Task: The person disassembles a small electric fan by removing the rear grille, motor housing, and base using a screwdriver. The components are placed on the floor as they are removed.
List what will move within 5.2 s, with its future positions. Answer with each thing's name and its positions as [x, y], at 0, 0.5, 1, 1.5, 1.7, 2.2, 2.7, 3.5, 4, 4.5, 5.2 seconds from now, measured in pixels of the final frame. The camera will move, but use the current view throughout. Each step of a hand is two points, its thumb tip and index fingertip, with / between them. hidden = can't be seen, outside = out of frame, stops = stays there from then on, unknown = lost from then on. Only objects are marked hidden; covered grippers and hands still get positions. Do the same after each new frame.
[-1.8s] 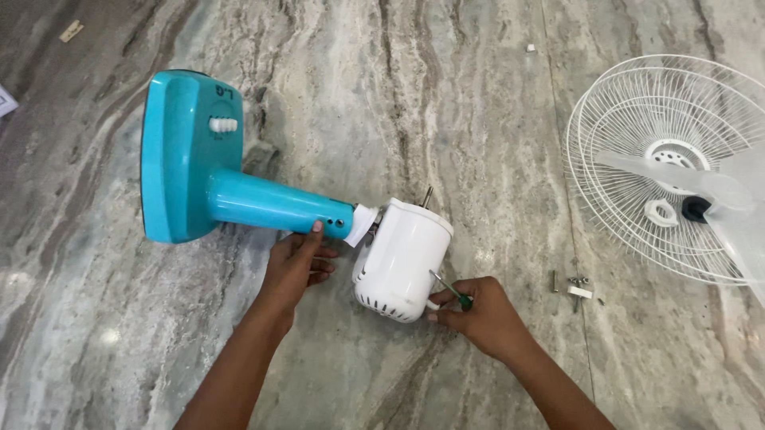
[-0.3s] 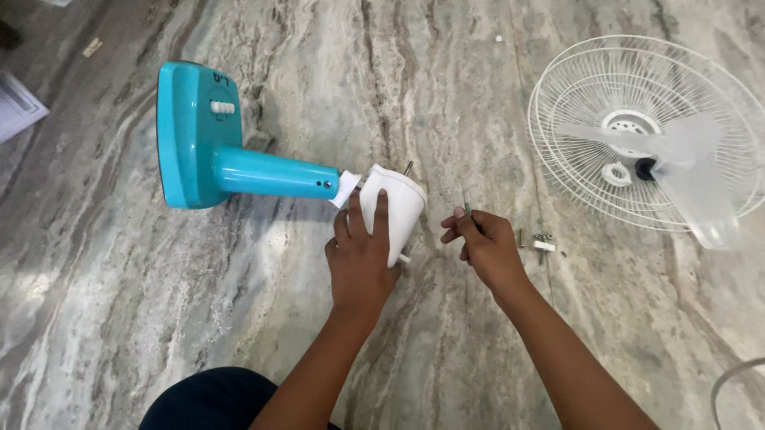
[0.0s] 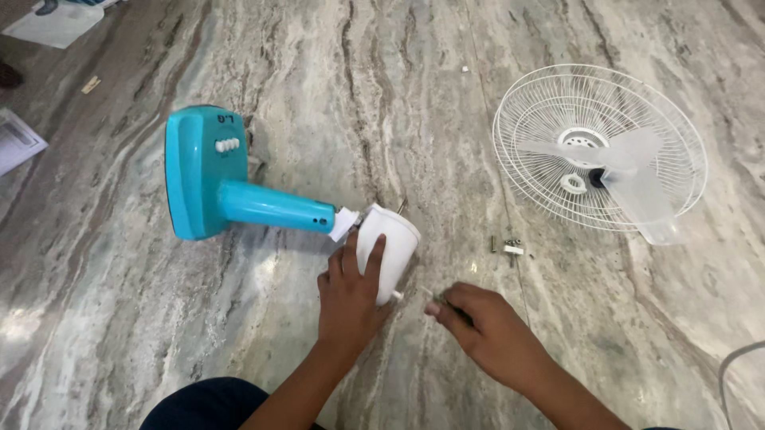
teal fan stand with white motor: [263, 207] [284, 216] [285, 220] [288, 220] [286, 220] [286, 220] [266, 220] [237, 232] [244, 254] [236, 251] [234, 254]
green screwdriver: [445, 303] [427, 307] [413, 304] [409, 306] [407, 305] [404, 308] [398, 312] [397, 280] [414, 279] [412, 282] [405, 296]
left hand: [387, 301]/[381, 233] [332, 260]/[345, 216] [344, 277]/[340, 234] [345, 278]/[343, 236] [345, 279]/[343, 237] [326, 263]/[342, 236] [335, 262]/[340, 224] [330, 240]/[324, 208] [336, 234]/[321, 204] [334, 224]/[312, 198] [324, 223]/[306, 193]
right hand: [434, 302]/[440, 316] [410, 322]/[413, 274] [400, 319]/[403, 273] [399, 316]/[403, 276] [399, 318]/[404, 279] [399, 323]/[402, 282] [394, 327]/[392, 277] [385, 311]/[392, 242] [398, 293]/[418, 232] [399, 290]/[421, 234] [398, 301]/[402, 247]

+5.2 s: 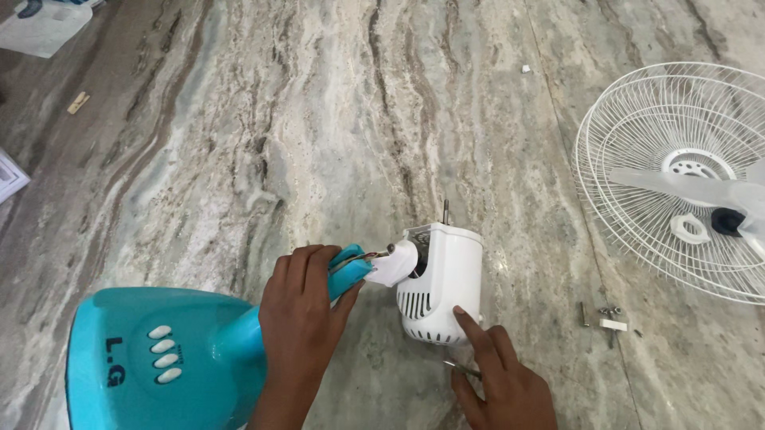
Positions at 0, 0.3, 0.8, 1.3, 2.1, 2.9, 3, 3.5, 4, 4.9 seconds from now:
teal fan stand with white motor: [246, 334] [249, 331] [285, 320] [318, 309] [505, 303] [444, 275] [428, 265] stops
green screwdriver: [467, 370] [451, 383] [441, 359] [494, 306] [609, 346] [572, 249] [542, 265] [474, 337] [458, 334] [456, 335]
left hand: [360, 286]/[335, 251] [360, 291]/[342, 242] [85, 291]/[109, 257] [190, 280]/[228, 266] [444, 325]/[440, 307] [460, 317]/[430, 283] [437, 308]/[412, 278] [399, 307]/[387, 265] [400, 315]/[387, 259] [401, 318]/[389, 261]
right hand: [456, 374]/[459, 302] [448, 393]/[436, 324] [450, 373]/[428, 332] [479, 312]/[480, 273] [549, 374]/[585, 308] [558, 267]/[554, 229] [553, 286]/[528, 243] [485, 353]/[471, 325] [479, 353]/[464, 327] [476, 356]/[461, 329]

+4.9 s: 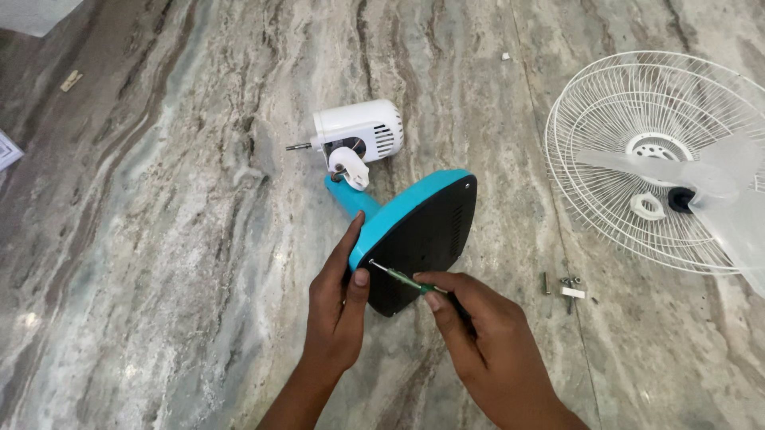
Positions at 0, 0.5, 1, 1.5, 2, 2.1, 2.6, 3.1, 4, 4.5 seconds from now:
left hand: [363, 264]/[357, 217] [368, 265]/[360, 217] [372, 265]/[364, 217] [375, 266]/[365, 215] [375, 263]/[367, 215] [375, 263]/[366, 214] [378, 265]/[369, 215] stops
right hand: [431, 301]/[420, 279] [436, 312]/[418, 275] [427, 312]/[420, 285] [436, 295]/[420, 292] [439, 317]/[429, 278] [437, 315]/[429, 276] [430, 312]/[420, 274] [424, 306]/[422, 279] stops

